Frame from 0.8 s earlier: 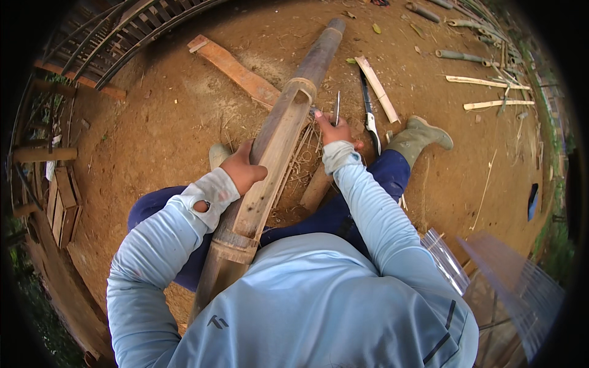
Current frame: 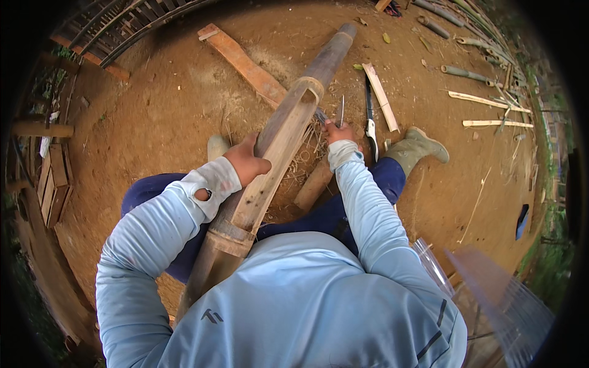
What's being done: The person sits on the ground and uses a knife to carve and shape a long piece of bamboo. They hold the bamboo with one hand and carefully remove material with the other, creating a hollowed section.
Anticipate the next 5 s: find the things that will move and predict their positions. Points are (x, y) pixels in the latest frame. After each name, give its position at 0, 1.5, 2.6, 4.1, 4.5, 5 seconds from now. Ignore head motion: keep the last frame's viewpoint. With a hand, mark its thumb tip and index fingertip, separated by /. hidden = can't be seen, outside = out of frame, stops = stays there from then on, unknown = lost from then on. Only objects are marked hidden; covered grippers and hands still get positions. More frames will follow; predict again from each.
small carving knife: (341, 116) (306, 141) (312, 119) (339, 127) (334, 107) (340, 114)
left hand: (267, 167)/(252, 135) (280, 155)/(258, 130) stops
right hand: (328, 120)/(327, 126) (308, 142)/(314, 146) (311, 123)/(318, 128) (318, 124)/(322, 125) (317, 112)/(318, 114) (323, 115)/(325, 116)

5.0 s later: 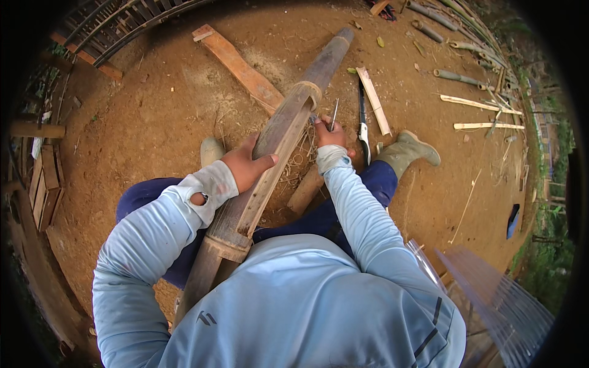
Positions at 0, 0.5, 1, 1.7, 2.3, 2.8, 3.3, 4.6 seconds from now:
long bamboo pole with carved slot: (273, 148) (272, 148) (272, 149) (277, 135) (275, 133) (274, 129) (263, 144) (265, 145)
small carving knife: (333, 119) (329, 108) (330, 128) (311, 106) (304, 99) (305, 115) (305, 157) (288, 148)
left hand: (276, 159)/(251, 135) (274, 158)/(251, 134) (275, 160)/(250, 136) (259, 152)/(250, 135) (257, 148)/(252, 133) (257, 148)/(251, 134) (256, 164)/(249, 134) (250, 169)/(246, 146)
right hand: (316, 119)/(318, 120) (309, 110)/(311, 115) (321, 128)/(320, 131) (302, 107)/(301, 113) (295, 107)/(297, 109) (294, 119)/(299, 124) (306, 161)/(306, 162) (293, 153)/(296, 153)

